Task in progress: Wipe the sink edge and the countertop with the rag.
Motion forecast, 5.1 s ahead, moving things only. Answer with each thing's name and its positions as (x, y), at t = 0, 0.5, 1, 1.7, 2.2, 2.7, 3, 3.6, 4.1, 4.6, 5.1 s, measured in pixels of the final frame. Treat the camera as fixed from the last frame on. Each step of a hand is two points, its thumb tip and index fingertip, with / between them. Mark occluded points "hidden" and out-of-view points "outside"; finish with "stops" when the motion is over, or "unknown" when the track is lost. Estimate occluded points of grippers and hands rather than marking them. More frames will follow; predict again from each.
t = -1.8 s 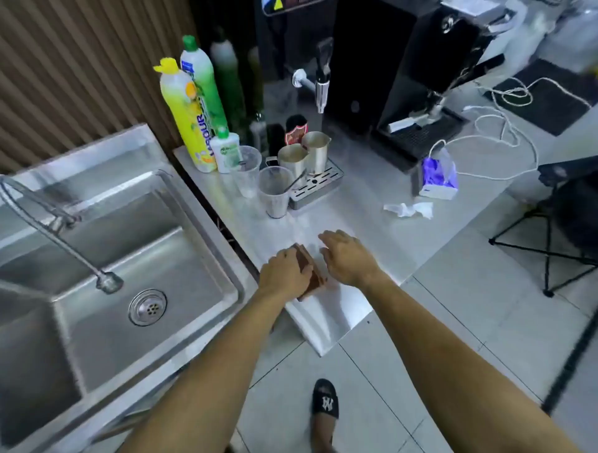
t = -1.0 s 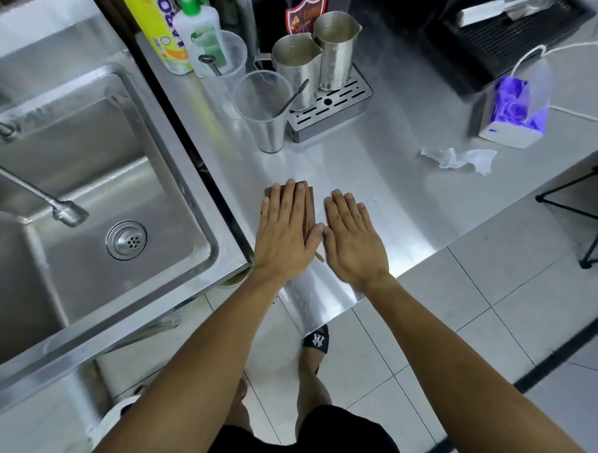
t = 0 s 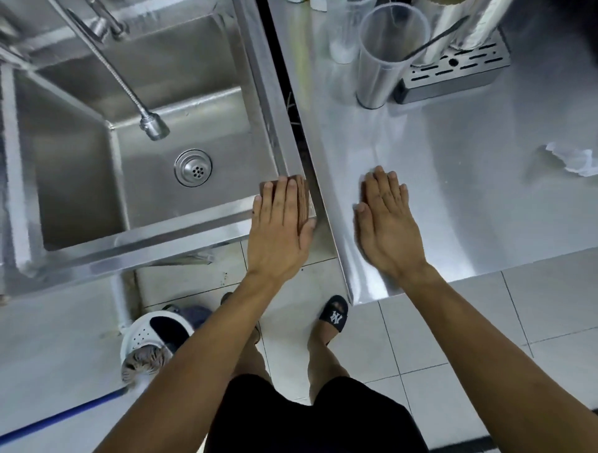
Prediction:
brown rag: (284, 201) (267, 202) (264, 200) (184, 225) (156, 233) (107, 244) (146, 235) (99, 253) (45, 268) (34, 272) (31, 274)
left hand: (306, 216)/(286, 185) (285, 208)/(270, 183) (281, 210)/(267, 185) (194, 236)/(189, 211) (163, 243)/(161, 219) (114, 258)/(116, 232) (157, 247)/(159, 223) (120, 259)/(103, 239) (58, 268)/(42, 253) (49, 271)/(32, 257) (49, 277)/(33, 261)
right hand: (365, 204)/(373, 174) (303, 204)/(303, 174) (303, 203)/(302, 172) (228, 223)/(230, 194) (203, 233)/(200, 206) (188, 245)/(172, 222) (183, 245)/(171, 220) (151, 255)/(138, 234) (120, 257)/(100, 243) (96, 266)/(86, 251) (96, 267)/(85, 251)

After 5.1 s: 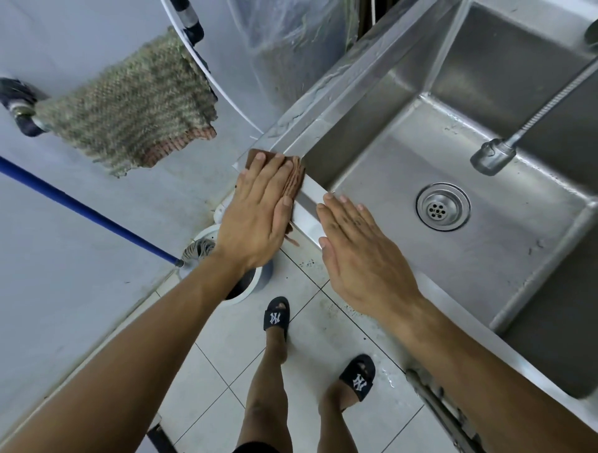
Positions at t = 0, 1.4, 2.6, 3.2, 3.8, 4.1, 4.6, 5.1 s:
brown rag: (276, 176) (295, 134) (335, 85) (357, 56) (335, 73) (390, 22) outside outside
left hand: (284, 196)/(287, 164) (300, 142)/(308, 109) (285, 162)/(295, 129) (294, 158)/(307, 119) (314, 124)/(325, 93) (324, 120)/(332, 85) (347, 98)/(353, 68) (365, 82)/(372, 52)
right hand: (326, 237)/(326, 204) (325, 235)/(325, 204) (322, 90)/(319, 63) (346, 64)/(347, 30) (336, 88)/(328, 59) (388, 30)/(385, 4) outside outside

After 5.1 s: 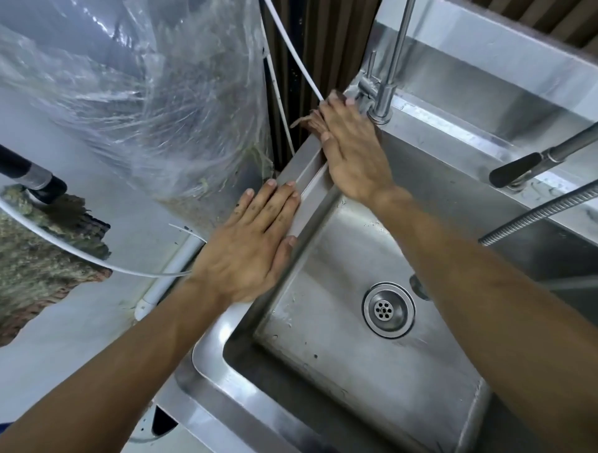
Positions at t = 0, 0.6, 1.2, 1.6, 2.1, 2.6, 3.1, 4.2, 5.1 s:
brown rag: (336, 123) (337, 122) (339, 112) (341, 110) (351, 96) (349, 89) (345, 93) (346, 100) (409, 116)
left hand: (289, 236)/(291, 195) (303, 218)/(304, 177) (321, 187)/(322, 152) (319, 187)/(324, 148) (319, 185)/(323, 149) (321, 184)/(327, 144) (322, 187)/(330, 151) (327, 199)/(336, 160) (329, 201)/(336, 162)
right hand: (327, 129)/(325, 100) (331, 134)/(332, 101) (333, 130)/(328, 102) (337, 129)/(340, 98) (330, 104)/(345, 77) (332, 100)/(344, 74) (335, 113)/(330, 86) (342, 122)/(339, 89) (386, 133)/(406, 102)

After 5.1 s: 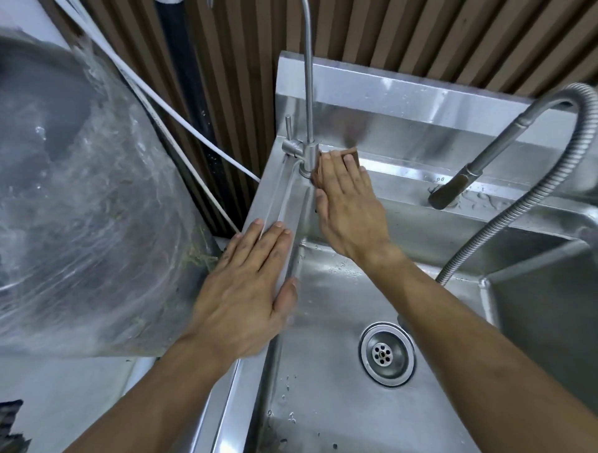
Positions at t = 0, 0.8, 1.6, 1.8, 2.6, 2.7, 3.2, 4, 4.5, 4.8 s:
brown rag: (337, 168) (323, 90) (291, 95) (357, 100) (379, 97) (354, 93) (348, 91) (440, 111) (452, 106) (453, 102)
left hand: (292, 279)/(285, 233) (305, 228)/(292, 187) (306, 229)/(293, 186) (303, 229)/(294, 188) (307, 202)/(293, 169) (307, 202)/(293, 168) (308, 202)/(294, 167) (308, 204)/(294, 168) (315, 207)/(301, 177) (355, 199)/(356, 169)
right hand: (323, 189)/(329, 156) (330, 133)/(320, 91) (305, 125)/(268, 103) (355, 122)/(356, 74) (347, 107)/(369, 66) (339, 121)/(334, 77) (341, 117)/(322, 71) (404, 119)/(448, 88) (427, 102)/(464, 73) (425, 105)/(463, 75)

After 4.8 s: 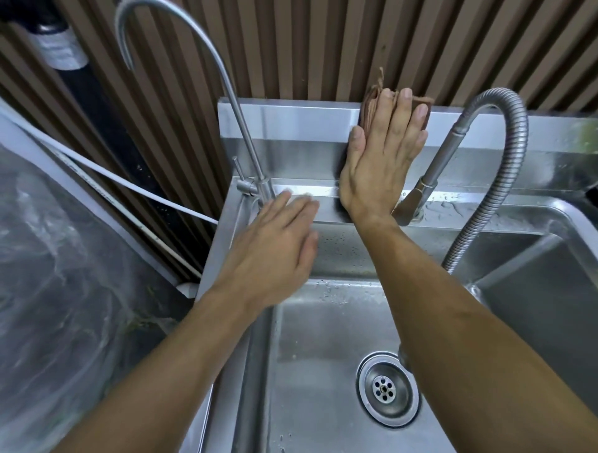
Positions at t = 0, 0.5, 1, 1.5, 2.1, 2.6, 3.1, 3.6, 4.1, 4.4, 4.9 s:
brown rag: (392, 121) (393, 121) (364, 127) outside (429, 135) (471, 135) (511, 142) (523, 129) (482, 126) outside (597, 134)
left hand: (312, 230)/(311, 198) (329, 148)/(320, 100) (330, 151)/(323, 103) (377, 161)/(374, 101) (388, 160)/(398, 111) (403, 154)/(420, 99) (404, 148)/(412, 99) (403, 148)/(413, 96) (403, 151)/(413, 100) stops
right hand: (367, 128)/(396, 95) (368, 129)/(392, 98) (367, 130)/(352, 124) outside (424, 155)/(424, 108) (453, 143)/(468, 100) (513, 141)/(528, 101) (515, 134)/(547, 95) (473, 137)/(481, 98) outside (588, 129)/outside

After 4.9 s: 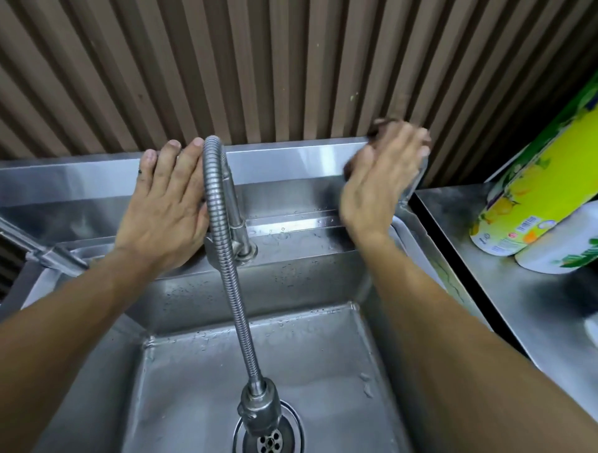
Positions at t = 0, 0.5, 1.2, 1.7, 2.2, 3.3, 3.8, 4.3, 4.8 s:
brown rag: (383, 154) (296, 160) (210, 170) (213, 163) (276, 156) (114, 254) (87, 258) (136, 245) (137, 253)
left hand: (208, 196)/(202, 145) (203, 199)/(200, 147) (150, 207)/(132, 157) (152, 214)/(133, 161) (132, 224)/(118, 174) (60, 320)/(62, 280) (63, 317)/(50, 276) stops
right hand: (372, 151)/(408, 132) (291, 182)/(297, 138) (232, 184)/(197, 162) (233, 177)/(206, 142) (275, 166)/(255, 143) (97, 287)/(99, 246) (85, 247)/(55, 233) (99, 286)/(112, 244) (102, 272)/(121, 242)

